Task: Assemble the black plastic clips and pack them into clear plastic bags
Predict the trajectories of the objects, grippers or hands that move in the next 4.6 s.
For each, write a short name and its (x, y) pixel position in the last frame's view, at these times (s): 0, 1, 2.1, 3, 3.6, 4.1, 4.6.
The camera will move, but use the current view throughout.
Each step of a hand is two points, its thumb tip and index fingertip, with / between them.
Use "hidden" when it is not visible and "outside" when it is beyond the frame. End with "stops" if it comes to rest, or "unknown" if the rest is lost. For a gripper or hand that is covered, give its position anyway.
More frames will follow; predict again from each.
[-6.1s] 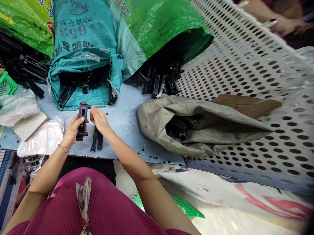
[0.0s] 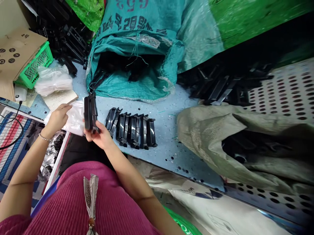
pair of black plastic clips: (91, 114) (48, 139) hidden hidden hidden hidden hidden
pair of black plastic clips: (112, 122) (108, 124) (90, 103) (89, 110) (81, 125) (73, 123) (50, 140)
clear plastic bag: (75, 117) (49, 144) hidden hidden hidden hidden hidden
clear plastic bag: hidden hidden (76, 122) (77, 120) (79, 119) (72, 120) (51, 144)
left hand: (65, 115)/(73, 109) (52, 141)/(52, 140) (77, 118)/(73, 116) (68, 116)/(73, 116) (83, 148)/(93, 134) (74, 146)/(76, 142) (49, 144)/(49, 143)
right hand: (92, 122)/(85, 126) (110, 114)/(104, 114) (89, 107)/(86, 111) (89, 116)/(87, 119) (82, 132)/(82, 135) (81, 132)/(80, 130) (129, 119)/(120, 114)

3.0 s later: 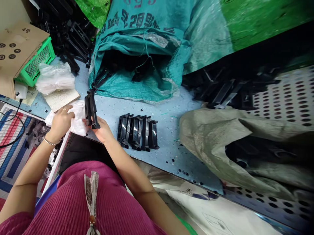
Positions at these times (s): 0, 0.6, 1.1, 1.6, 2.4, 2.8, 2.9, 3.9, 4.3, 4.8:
pair of black plastic clips: (91, 110) (82, 125) (75, 123) (51, 139) hidden hidden hidden hidden hidden hidden
pair of black plastic clips: (125, 131) (125, 131) (125, 131) (127, 130) (101, 108) (91, 105) (92, 102) (94, 123) (86, 128) (51, 145)
clear plastic bag: (78, 120) (80, 119) (74, 121) (51, 144) hidden hidden hidden hidden hidden hidden
clear plastic bag: hidden hidden hidden hidden (80, 119) (77, 122) (78, 124) (76, 118) (82, 124) (51, 150)
left hand: (69, 116)/(75, 116) (85, 149)/(96, 136) (76, 148)/(77, 144) (49, 144)/(49, 143) (81, 119)/(77, 120) (75, 119)/(69, 117) (74, 119)/(70, 118) (65, 122)/(72, 111) (83, 148)/(99, 137) (51, 148)/(54, 146)
right hand: (91, 117)/(89, 119) (84, 133)/(83, 136) (83, 133)/(82, 131) (132, 120)/(122, 115) (100, 117)/(97, 119) (87, 112)/(86, 115) (87, 113)/(86, 116) (91, 132)/(85, 134) unknown

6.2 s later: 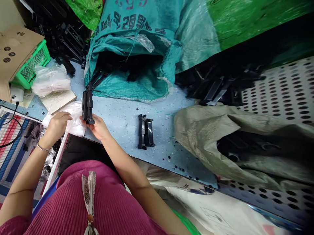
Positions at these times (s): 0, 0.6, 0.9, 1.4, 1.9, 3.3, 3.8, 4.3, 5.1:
black plastic clip: (150, 133) (150, 133) (150, 133) (150, 133) (150, 133) (96, 112) (92, 108) (96, 112) (87, 131)
pair of black plastic clips: (88, 105) (88, 108) (81, 128) (88, 132) (88, 130) hidden hidden hidden hidden
black plastic clip: (142, 132) (142, 132) (142, 132) (142, 132) (142, 132) (89, 113) (85, 110) (89, 113) (82, 131)
clear plastic bag: (75, 122) (75, 123) (73, 117) (69, 120) (83, 123) hidden hidden hidden hidden
left hand: (68, 119)/(71, 119) (68, 120)/(72, 120) (65, 120)/(71, 108) (60, 114)/(62, 112) (78, 138)/(89, 123) (75, 117)/(74, 117) (72, 115)/(70, 117) (78, 124)/(77, 118) (77, 139)/(90, 129)
right hand: (86, 115)/(85, 117) (86, 118)/(85, 118) (86, 134)/(83, 137) (92, 138)/(88, 141) (89, 135)/(87, 139) (95, 119)/(93, 120) (88, 117)/(85, 117) (94, 120)/(90, 120) (88, 134)/(87, 137)

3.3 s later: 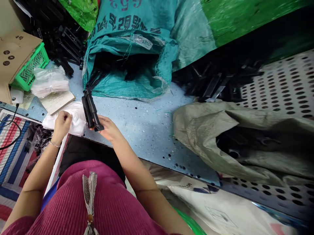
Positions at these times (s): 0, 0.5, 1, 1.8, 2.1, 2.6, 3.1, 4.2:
black plastic clip: (94, 111) (89, 108) (93, 111) (85, 130) (88, 129) (45, 152) hidden hidden
black plastic clip: (87, 112) (83, 110) (87, 112) (80, 130) (83, 130) hidden hidden hidden
clear plastic bag: (75, 120) (73, 123) (78, 123) (77, 122) (80, 118) (46, 156) hidden hidden
black plastic clip: hidden hidden hidden hidden hidden (94, 78) (93, 74) (130, 108)
left hand: (74, 117)/(73, 117) (71, 115)/(69, 118) (77, 124)/(76, 118) (77, 138)/(89, 128) (73, 141)/(81, 134) (50, 153)/(51, 153) unknown
right hand: (93, 119)/(92, 120) (87, 117)/(84, 117) (92, 120)/(89, 120) (87, 133)/(87, 136) (86, 134)/(83, 136) (86, 129)/(83, 126) (84, 81)/(85, 82) (115, 122)/(114, 128)

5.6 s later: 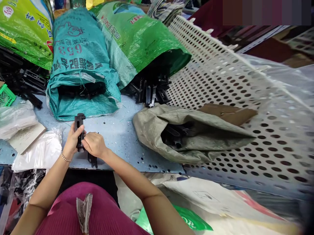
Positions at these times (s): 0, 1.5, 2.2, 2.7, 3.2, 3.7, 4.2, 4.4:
black plastic clip: (79, 131) (89, 153) (89, 153) (89, 153) (89, 153) (89, 153) hidden hidden
black plastic clip: hidden (79, 137) (76, 139) (81, 148) (81, 148) (81, 148) hidden hidden
black plastic clip: hidden hidden hidden (75, 111) (70, 132) (74, 144) (77, 153) hidden
black plastic clip: hidden hidden hidden hidden hidden (93, 97) (82, 119) (83, 137)
left hand: (81, 124)/(80, 122) (84, 139)/(81, 124) (77, 141)/(74, 133) (73, 124)/(69, 117) (74, 126)/(74, 122) (75, 136)/(71, 138) (82, 124)/(80, 119) (85, 127)/(87, 128)
right hand: (80, 141)/(83, 144) (83, 121)/(87, 122) (78, 109)/(78, 109) (80, 122)/(81, 118) (76, 129)/(80, 134) (92, 105)/(94, 104) (88, 124)/(87, 119) (88, 130)/(86, 128)

